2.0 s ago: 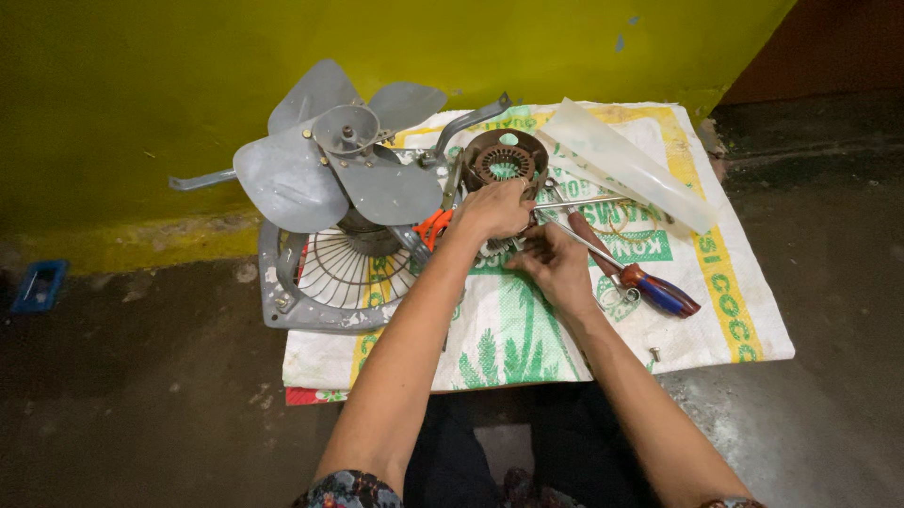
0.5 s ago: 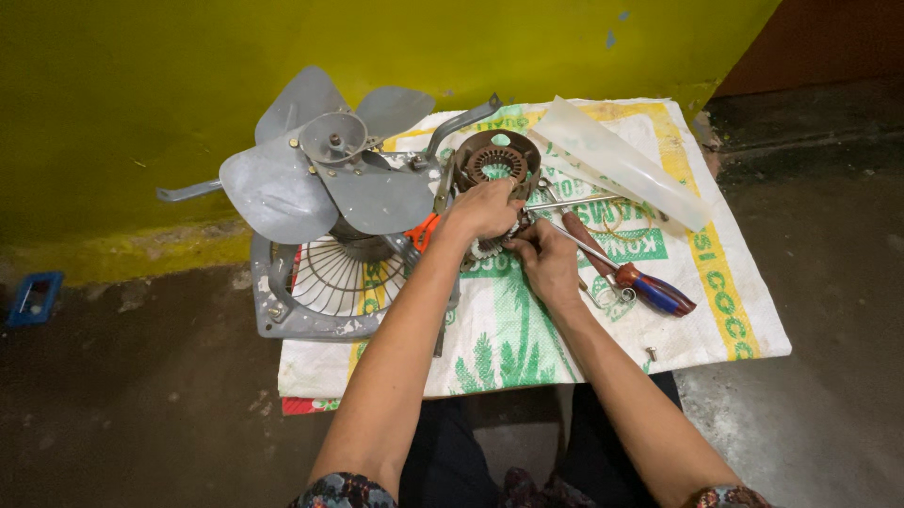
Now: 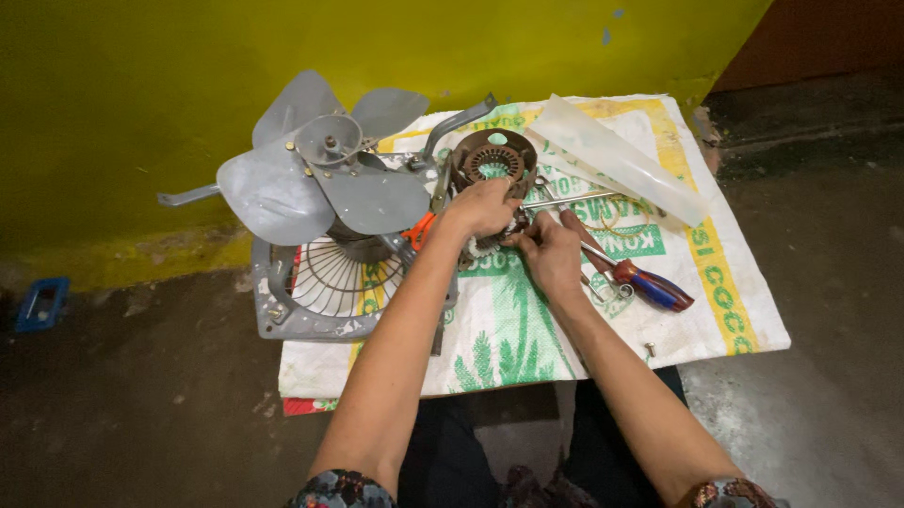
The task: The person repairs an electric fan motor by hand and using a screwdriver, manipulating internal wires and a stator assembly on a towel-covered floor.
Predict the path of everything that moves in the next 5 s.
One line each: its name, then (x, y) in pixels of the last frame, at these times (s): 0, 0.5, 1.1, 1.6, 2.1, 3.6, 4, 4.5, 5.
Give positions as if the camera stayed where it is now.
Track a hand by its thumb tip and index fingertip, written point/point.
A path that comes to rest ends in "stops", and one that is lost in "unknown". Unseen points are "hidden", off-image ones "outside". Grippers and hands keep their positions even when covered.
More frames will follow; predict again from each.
round motor stator with white slot insulation: (493, 233) (516, 235) (497, 256) (505, 263) (504, 260) (506, 260) stops
left hand: (517, 203)/(509, 190) (529, 208)/(511, 196) (438, 208)/(468, 218) (462, 223)/(487, 234) (467, 215)/(491, 232) (463, 214)/(501, 234) (476, 209)/(508, 233) (485, 208)/(514, 232) (459, 192)/(494, 218)
right hand: (516, 238)/(530, 238) (525, 247)/(526, 223) (546, 275)/(522, 253) (547, 270)/(534, 273) (543, 267)/(528, 244) (540, 265)/(520, 243) (544, 263)/(520, 240) (541, 263)/(519, 240) (556, 255)/(533, 230)

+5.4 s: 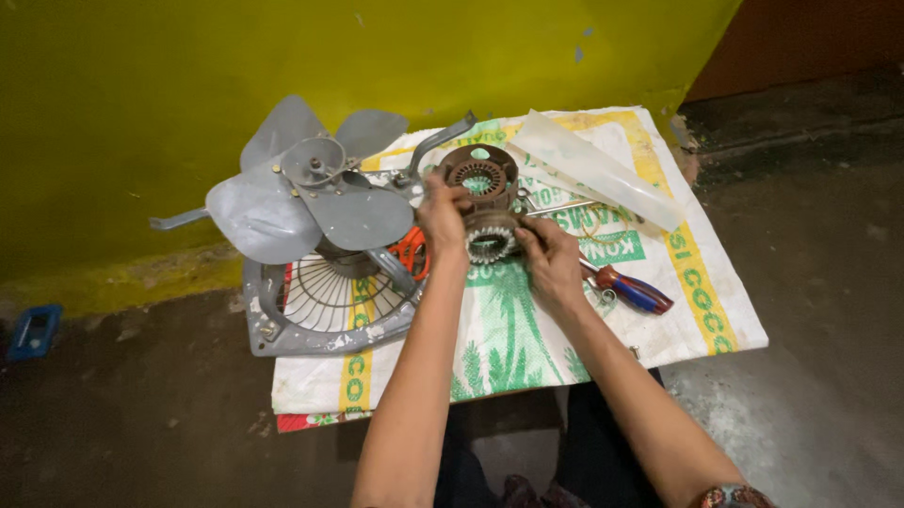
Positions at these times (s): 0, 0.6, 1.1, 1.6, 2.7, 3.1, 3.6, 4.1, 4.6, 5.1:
left hand: (426, 175)/(466, 191) (475, 199)/(476, 215) (475, 196)/(474, 207) (472, 193)/(464, 213) (473, 194)/(463, 220) (474, 194)/(463, 221) (475, 196)/(470, 220) stops
right hand: (519, 233)/(513, 226) (522, 229)/(526, 219) (522, 229)/(525, 213) (511, 235)/(522, 215) (517, 233)/(524, 220) (522, 227)/(529, 225) (516, 231)/(520, 206) (519, 217)/(514, 206) (519, 216)/(520, 207) (517, 220)/(522, 208)

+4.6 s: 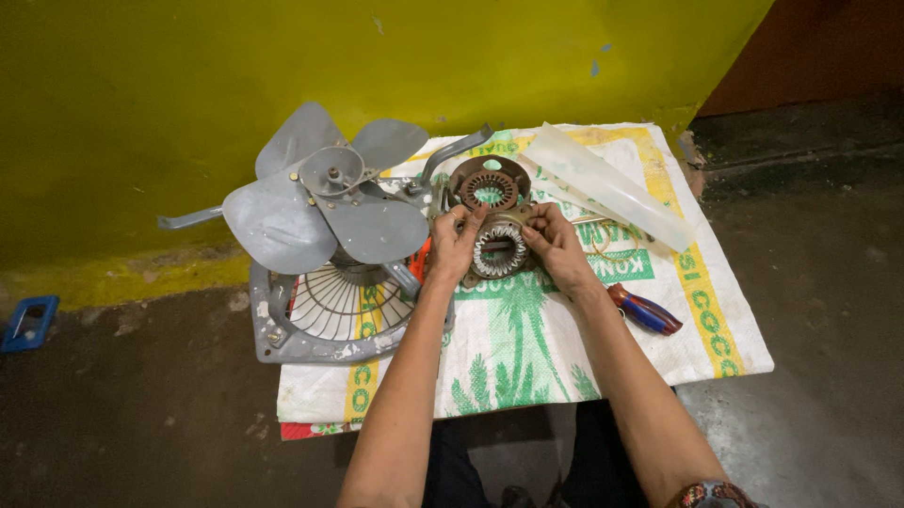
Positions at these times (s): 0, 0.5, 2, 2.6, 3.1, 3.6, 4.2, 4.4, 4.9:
right hand: (523, 228)/(525, 220) (522, 233)/(526, 221) (524, 234)/(529, 228) (525, 232)/(533, 222) (526, 230)/(534, 227) (530, 228)/(531, 219) (524, 232)/(531, 227) (529, 228)/(534, 216) (486, 284)/(531, 207)

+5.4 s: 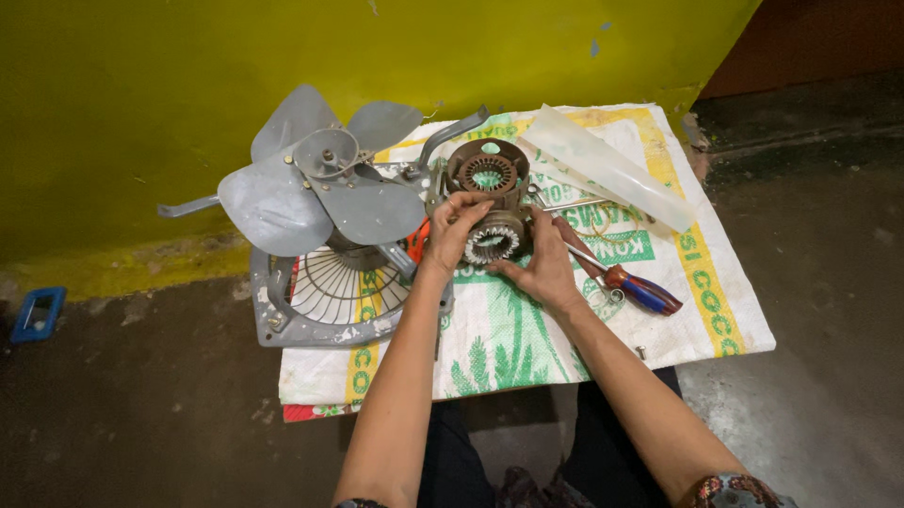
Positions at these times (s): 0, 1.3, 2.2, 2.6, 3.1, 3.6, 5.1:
left hand: (484, 206)/(488, 201) (487, 211)/(502, 209) (485, 204)/(494, 231) (482, 205)/(498, 227) (484, 204)/(498, 227) (491, 210)/(502, 208) (494, 213)/(505, 210)
right hand: (488, 269)/(530, 205) (489, 273)/(522, 209) (506, 267)/(512, 264) (506, 269)/(513, 266) (505, 273)/(513, 269) (508, 270)/(516, 268) (513, 265)/(513, 251)

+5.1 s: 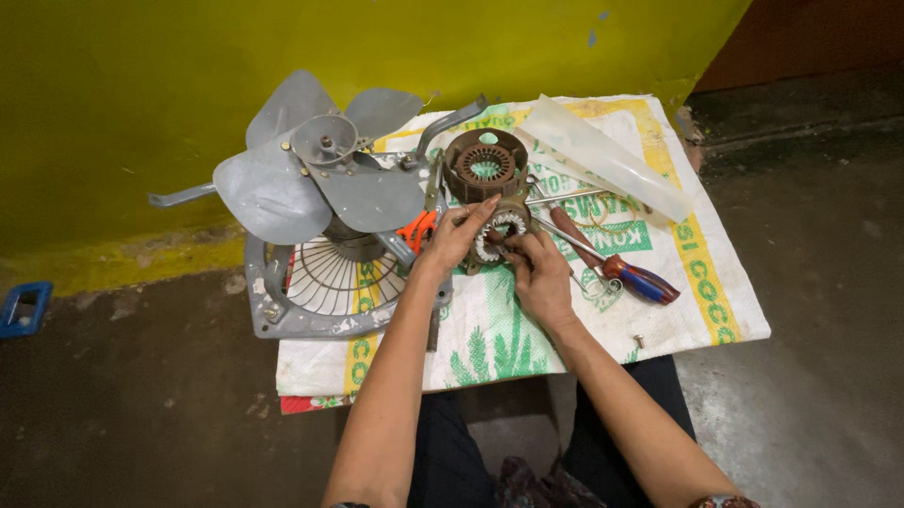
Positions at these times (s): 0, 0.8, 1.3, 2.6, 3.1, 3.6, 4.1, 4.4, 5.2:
left hand: (491, 205)/(502, 202) (492, 207)/(502, 203) (489, 206)/(497, 205) (490, 204)/(499, 198) (491, 204)/(499, 200) (491, 205)/(500, 205) (491, 204)/(501, 201) (493, 203)/(502, 201) (503, 216)/(501, 227)

